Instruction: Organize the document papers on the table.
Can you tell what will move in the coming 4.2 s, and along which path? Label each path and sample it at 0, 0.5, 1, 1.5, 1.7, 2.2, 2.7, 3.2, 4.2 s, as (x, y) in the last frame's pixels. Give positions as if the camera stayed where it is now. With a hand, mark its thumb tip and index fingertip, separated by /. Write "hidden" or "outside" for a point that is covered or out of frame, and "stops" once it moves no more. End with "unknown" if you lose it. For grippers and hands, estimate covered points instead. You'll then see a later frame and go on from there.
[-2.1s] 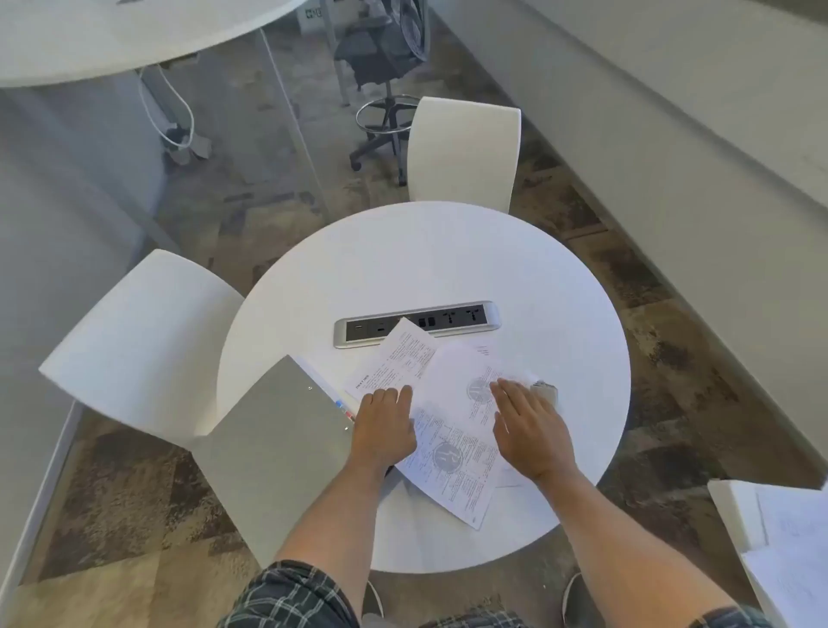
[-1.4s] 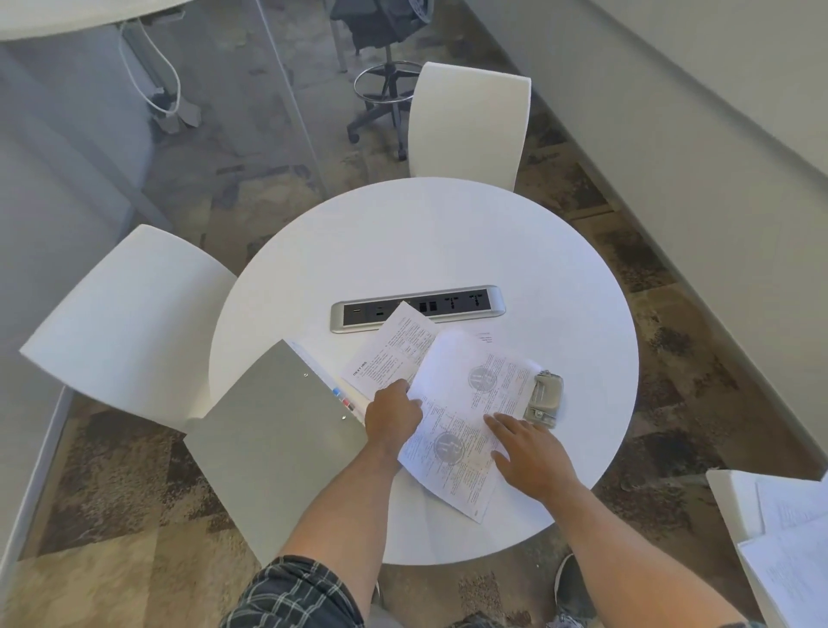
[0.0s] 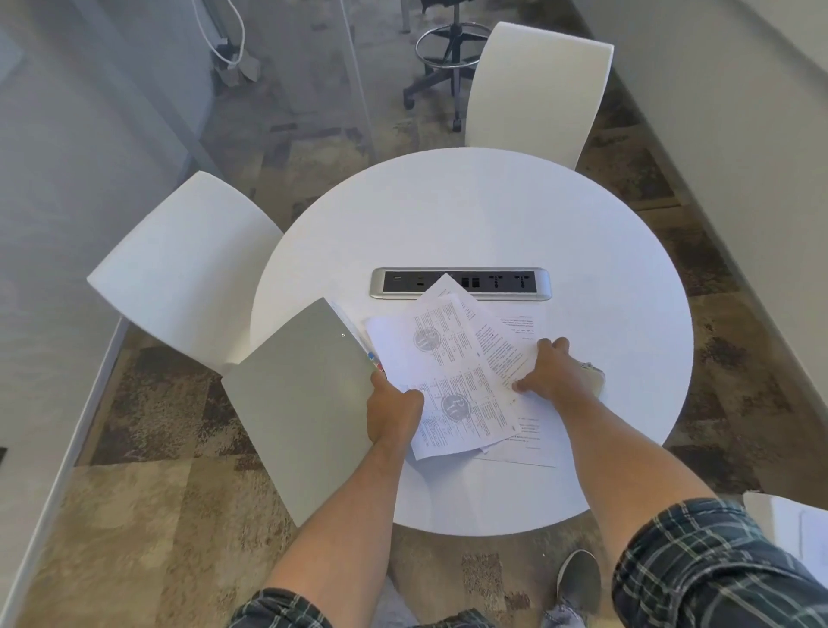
stack of printed document papers: (445, 372) (448, 371) (476, 355) (500, 359) (509, 358) (496, 379) (486, 397) (490, 409) (508, 391)
left hand: (410, 400)/(396, 380) (413, 395)/(396, 371) (412, 374)/(409, 374) (448, 369)/(429, 348) (457, 371)/(433, 330) (469, 387)/(458, 358) (449, 386)/(444, 386) (446, 409)/(446, 399) (484, 395)/(477, 368)
right hand: (520, 389)/(545, 358) (516, 383)/(528, 364) (545, 364)/(563, 365) (576, 374)/(548, 365) (552, 348)/(531, 355) (519, 408)/(521, 369) (518, 403)/(523, 403) (523, 426)/(526, 419) (541, 428)/(537, 385)

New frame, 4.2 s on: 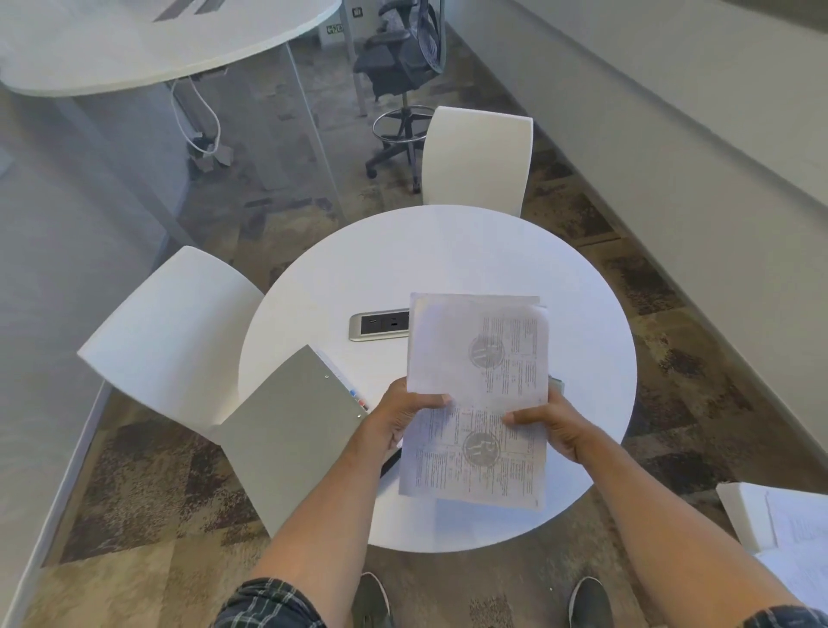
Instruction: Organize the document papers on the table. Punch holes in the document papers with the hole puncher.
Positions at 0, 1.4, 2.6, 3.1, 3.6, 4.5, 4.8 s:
stack of printed document papers: (476, 401) (476, 419) (477, 414) (473, 416) (470, 435) (494, 394) (478, 428)
left hand: (454, 405)/(448, 386) (450, 439)/(443, 413) (450, 410)/(447, 407) (439, 409)/(438, 402) (441, 407)/(435, 407) (426, 396)/(421, 418) (429, 421)/(418, 426)
right hand: (507, 428)/(501, 394) (510, 426)/(507, 403) (529, 393)/(526, 404) (523, 422)/(523, 419) (505, 394)/(531, 335) (537, 397)/(537, 395) (520, 415)/(522, 421)

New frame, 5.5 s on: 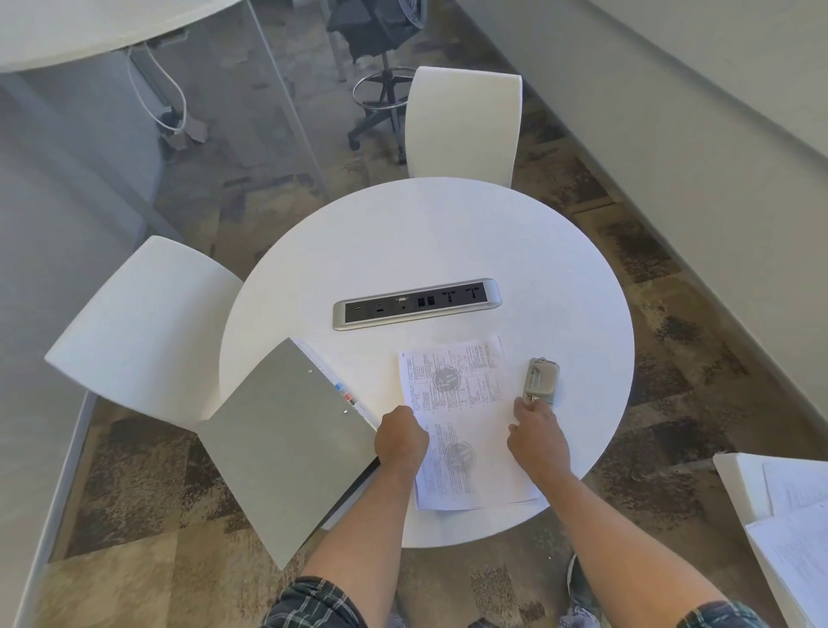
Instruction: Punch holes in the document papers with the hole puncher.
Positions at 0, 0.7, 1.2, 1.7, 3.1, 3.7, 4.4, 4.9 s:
grey metal hole puncher: (541, 381) (537, 386) (538, 407) (540, 409) (544, 417) (536, 413) (538, 411) (530, 415)
left hand: (404, 436)/(411, 434) (411, 437)/(421, 425) (415, 443)/(421, 425) (414, 439)/(423, 421) (416, 440)/(428, 418) (414, 439)/(421, 416) (418, 440)/(426, 417) (424, 440)/(424, 417)
right hand: (518, 425)/(522, 400) (554, 382)/(554, 398) (558, 400)/(565, 410) (555, 401)/(559, 405) (555, 410)/(563, 419) (550, 406)/(556, 416) (551, 404)/(556, 413) (541, 406)/(549, 417)

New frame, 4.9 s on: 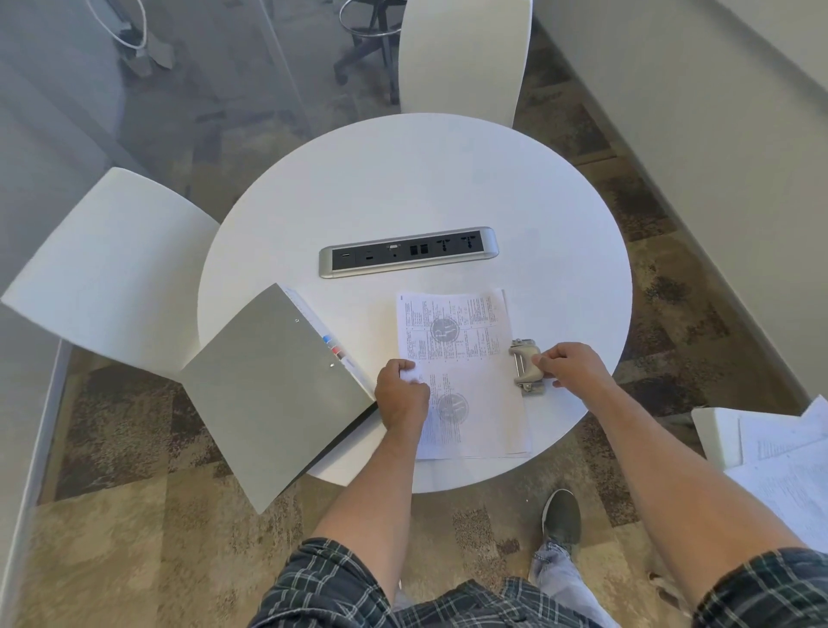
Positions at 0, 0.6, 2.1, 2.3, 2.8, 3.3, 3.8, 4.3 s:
stack of printed document papers: (463, 374) (456, 379) (457, 378) (457, 375) (460, 375) (457, 369) (455, 372) (446, 370)
left hand: (414, 390)/(415, 368) (424, 400)/(422, 376) (427, 362)/(416, 369) (438, 349)/(412, 362) (435, 370)/(430, 357) (439, 362)/(428, 355) (432, 366)/(420, 360) (425, 366)/(416, 353)
right hand: (535, 358)/(542, 370) (517, 376)/(540, 363) (515, 396)/(540, 391) (510, 399)/(540, 391) (511, 391)/(536, 381) (526, 360)/(531, 346) (525, 363)/(527, 348) (515, 378)/(529, 388)

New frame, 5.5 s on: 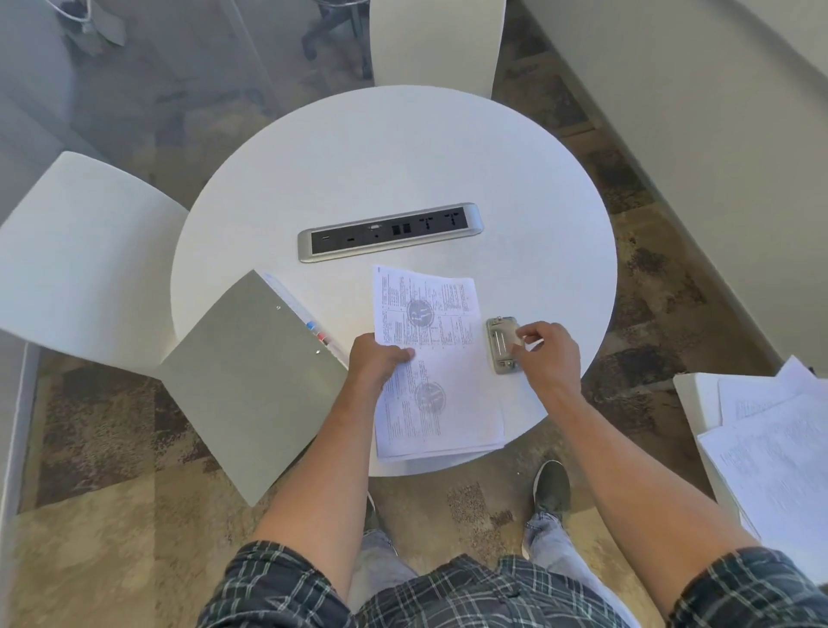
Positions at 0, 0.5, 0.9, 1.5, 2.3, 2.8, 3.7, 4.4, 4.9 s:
stack of printed document papers: (435, 361) (438, 355) (438, 359) (435, 358) (436, 359) (440, 355) (440, 353) (432, 351) (431, 318)
left hand: (415, 357)/(404, 345) (414, 351)/(399, 341) (415, 354)/(400, 343) (411, 355)/(396, 347) (416, 354)/(404, 345) (417, 350)/(408, 341) (418, 346)/(405, 338) (413, 347)/(405, 333) (403, 341)/(394, 301)
right hand: (512, 346)/(519, 336) (506, 352)/(518, 338) (515, 346)/(517, 339) (515, 348)/(518, 338) (511, 352)/(515, 338) (502, 388)/(514, 352) (507, 379)/(513, 353) (504, 376)/(528, 345) (466, 334)/(465, 302)

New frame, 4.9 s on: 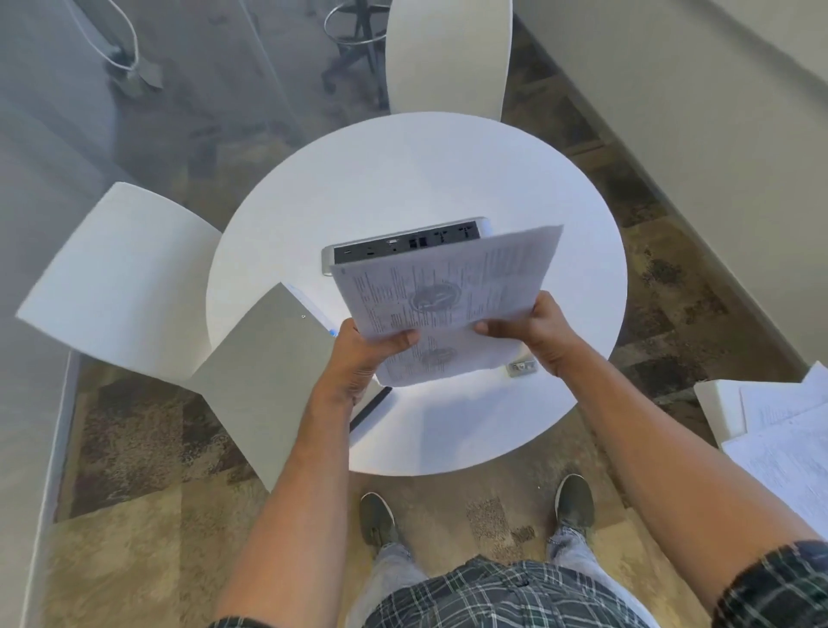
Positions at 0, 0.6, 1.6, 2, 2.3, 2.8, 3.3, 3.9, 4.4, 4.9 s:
stack of printed document papers: (446, 317) (454, 360) (455, 373) (455, 365) (452, 362) (451, 369) (451, 380) stops
grey metal hole puncher: (520, 365) hidden hidden hidden hidden hidden (513, 347) stops
left hand: (421, 339)/(413, 302) (433, 370)/(422, 348) (431, 369)/(422, 349) (434, 362)/(427, 344) (434, 363)/(426, 341) (431, 364)/(422, 346) (430, 374)/(423, 361) (433, 375)/(421, 368) stops
right hand: (480, 331)/(477, 302) (481, 369)/(486, 346) (501, 319)/(494, 315) (508, 306)/(508, 304) (502, 298)/(499, 307) (486, 318)/(486, 337) (522, 334)/(534, 326) (522, 334)/(528, 343) stops

